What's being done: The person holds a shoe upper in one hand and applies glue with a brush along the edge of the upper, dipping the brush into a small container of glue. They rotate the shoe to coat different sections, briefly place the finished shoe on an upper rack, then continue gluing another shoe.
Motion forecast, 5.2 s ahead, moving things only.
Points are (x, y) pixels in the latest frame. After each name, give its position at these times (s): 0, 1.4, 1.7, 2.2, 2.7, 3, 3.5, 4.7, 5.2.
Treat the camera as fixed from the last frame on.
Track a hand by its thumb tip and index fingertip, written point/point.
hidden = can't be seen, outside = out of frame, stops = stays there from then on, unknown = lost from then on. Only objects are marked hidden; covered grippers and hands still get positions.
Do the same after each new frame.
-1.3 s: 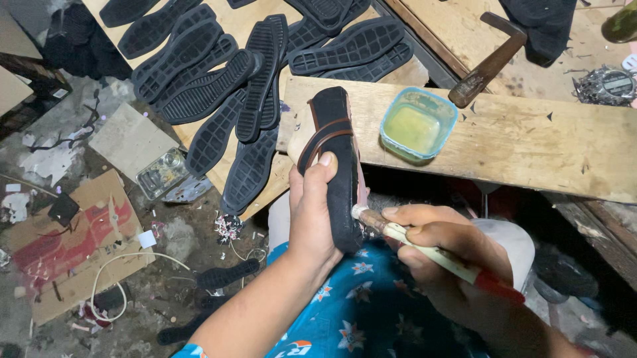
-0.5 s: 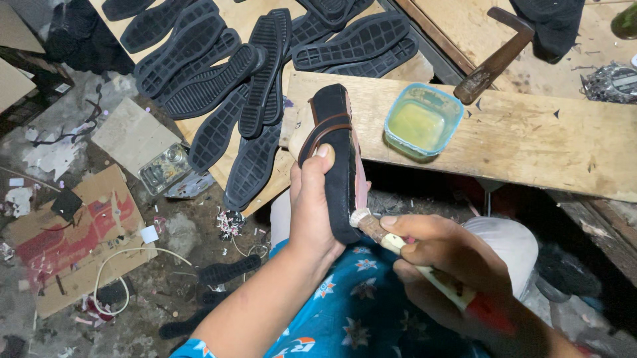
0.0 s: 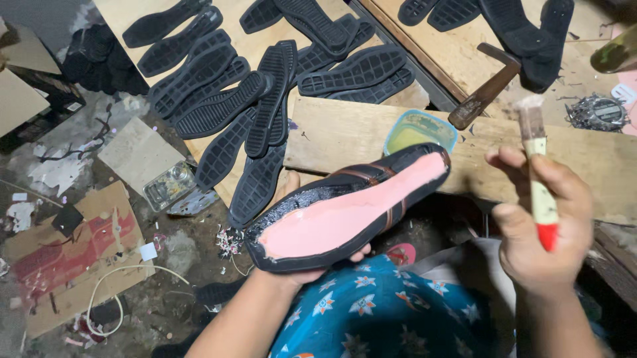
black shoe upper with brown strap and pink insole: (346, 211) (339, 225) (354, 228) (374, 242) (368, 232) (368, 235) (369, 239) (367, 231) (368, 230)
glue brush with cream handle and red tip: (538, 174) (444, 130) (483, 169) (469, 214) (469, 256) (466, 242) (469, 247) (445, 271) (458, 274)
left hand: (288, 170)/(364, 195) (363, 267)/(338, 191) (371, 266)/(354, 193) (389, 280)/(385, 199) (389, 271)/(372, 195) (385, 269)/(375, 197) (382, 263)/(373, 199) (392, 266)/(369, 194) (392, 268)/(370, 195)
right hand: (496, 218)/(539, 175) (434, 143)/(433, 128) (473, 169)/(466, 161) (438, 235)/(443, 211) (430, 256)/(438, 238) (431, 250)/(438, 233) (431, 252)/(439, 233) (401, 258)/(420, 238) (412, 259)/(425, 244)

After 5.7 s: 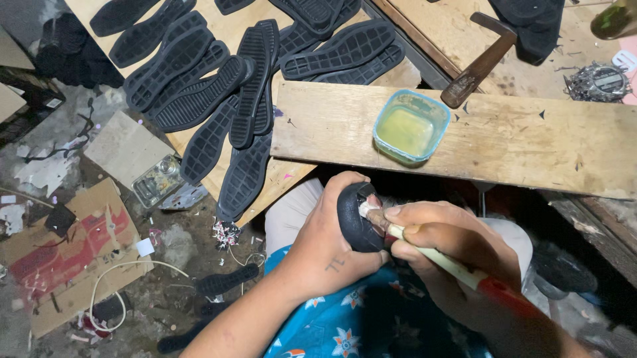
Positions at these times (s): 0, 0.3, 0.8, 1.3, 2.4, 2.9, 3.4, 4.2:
black shoe upper with brown strap and pink insole: (359, 218) (358, 215) (356, 211) (359, 212) (358, 185) (360, 193) (356, 191) (364, 201)
glue brush with cream handle and red tip: (445, 261) (442, 274) (435, 279) (464, 242) (452, 221) (465, 166) (457, 174) (477, 206)
left hand: (387, 254)/(363, 182) (383, 251)/(361, 181) (378, 250)/(360, 178) (383, 260)/(361, 174) (380, 239)/(354, 129) (374, 247)/(358, 138) (373, 245)/(350, 137) (385, 255)/(356, 147)
right hand: (400, 250)/(413, 232) (392, 262)/(407, 246) (388, 265)/(401, 247) (416, 240)/(425, 221) (401, 209)/(419, 190) (428, 172)/(426, 159) (428, 184)/(426, 170) (431, 207)/(438, 189)

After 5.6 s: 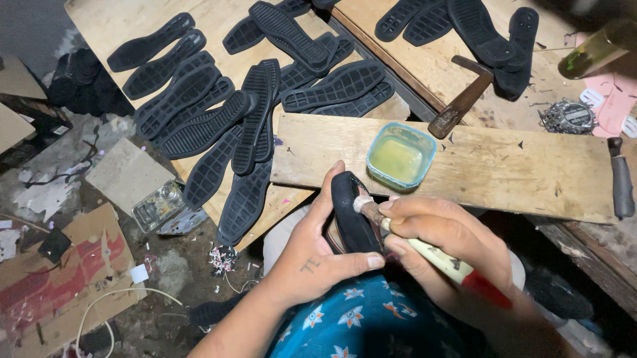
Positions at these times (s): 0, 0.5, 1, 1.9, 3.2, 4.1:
glue brush with cream handle and red tip: (433, 254) (429, 247) (425, 247) (459, 190) (484, 158) (473, 185)
left hand: (379, 265)/(340, 163) (379, 261)/(338, 162) (377, 257)/(351, 166) (312, 212)/(314, 173) (343, 234)/(350, 175) (347, 246)/(348, 179)
right hand: (391, 248)/(403, 225) (391, 237)/(401, 218) (390, 242)/(396, 222) (422, 197)/(420, 189) (463, 160)/(461, 146) (438, 184)/(445, 166)

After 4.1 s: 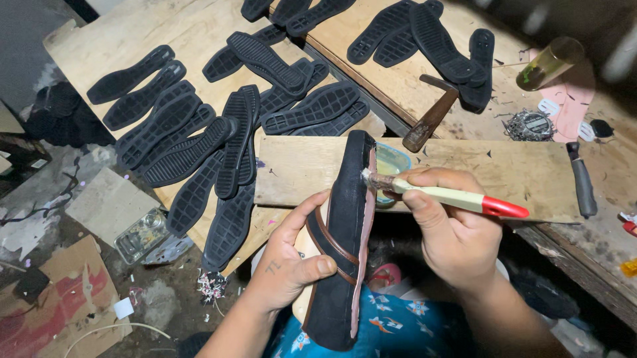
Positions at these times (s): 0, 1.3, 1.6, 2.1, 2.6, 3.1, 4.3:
black shoe upper with brown strap and pink insole: (345, 239) (344, 242) (343, 241) (342, 242) (341, 241) (338, 239) (332, 232)
glue brush with cream handle and red tip: (446, 196) (443, 205) (435, 212) (429, 224) (423, 239) (418, 259) (422, 253)
left hand: (331, 263)/(330, 196) (330, 258)/(332, 198) (331, 259)/(330, 198) (332, 252)/(330, 198) (327, 246)/(329, 198) (324, 241)/(323, 196) (320, 241)/(319, 191)
right hand: (414, 196)/(418, 179) (410, 208)/(419, 188) (400, 213)/(407, 196) (393, 223)/(402, 207) (386, 240)/(398, 221) (386, 263)/(390, 239) (389, 260)/(394, 238)

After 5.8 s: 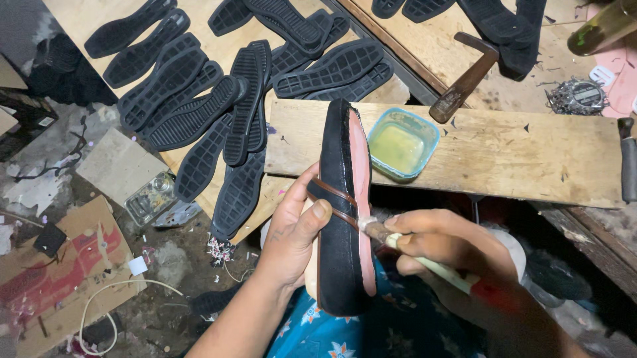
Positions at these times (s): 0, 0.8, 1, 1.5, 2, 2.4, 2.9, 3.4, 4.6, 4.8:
black shoe upper with brown strap and pink insole: (343, 207) (317, 199) (328, 203) (360, 215) (358, 213) (355, 210) (359, 213) (358, 213) (341, 195) (352, 200)
glue brush with cream handle and red tip: (436, 266) (442, 129) (450, 163) (459, 217) (459, 237) (425, 277) (466, 244) (466, 257) (432, 308) (435, 288)
left hand: (324, 206)/(329, 165) (274, 209)/(317, 192) (296, 207)/(330, 184) (332, 223)/(344, 187) (337, 224)/(340, 187) (333, 214)/(337, 186) (342, 225)/(339, 187) (341, 221)/(341, 188) (331, 217)/(314, 176) (337, 217)/(326, 179)
right hand: (402, 272)/(401, 253) (423, 142)/(428, 131) (436, 173)/(433, 164) (427, 224)/(430, 207) (418, 237)/(427, 218) (394, 268)/(406, 245) (421, 250)/(417, 239) (423, 252)/(435, 231) (387, 293)/(399, 271) (395, 273)/(414, 258)

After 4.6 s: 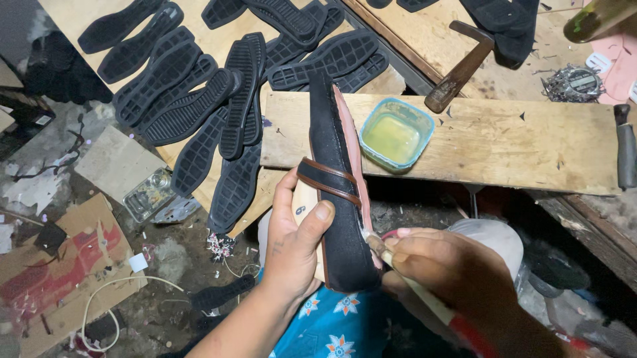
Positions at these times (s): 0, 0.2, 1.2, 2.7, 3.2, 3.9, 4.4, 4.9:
black shoe upper with brown strap and pink insole: (337, 186) (348, 190) (335, 182) (335, 178) (309, 179) (285, 171) (285, 171) (318, 153)
glue brush with cream handle and red tip: (428, 295) (431, 275) (431, 287) (446, 264) (482, 184) (412, 122) (477, 150) (476, 190)
left hand: (327, 207)/(310, 168) (333, 207)/(322, 170) (324, 197)/(309, 161) (319, 187)/(316, 158) (271, 179)/(312, 178) (273, 222)/(238, 179) (278, 211)/(243, 177) (326, 219)/(276, 174)
right hand: (384, 282)/(395, 260) (392, 262)/(410, 245) (388, 279)/(403, 253) (409, 265)/(411, 248) (448, 182)/(454, 173) (402, 135)/(410, 124) (452, 156)/(449, 152) (460, 200)/(452, 180)

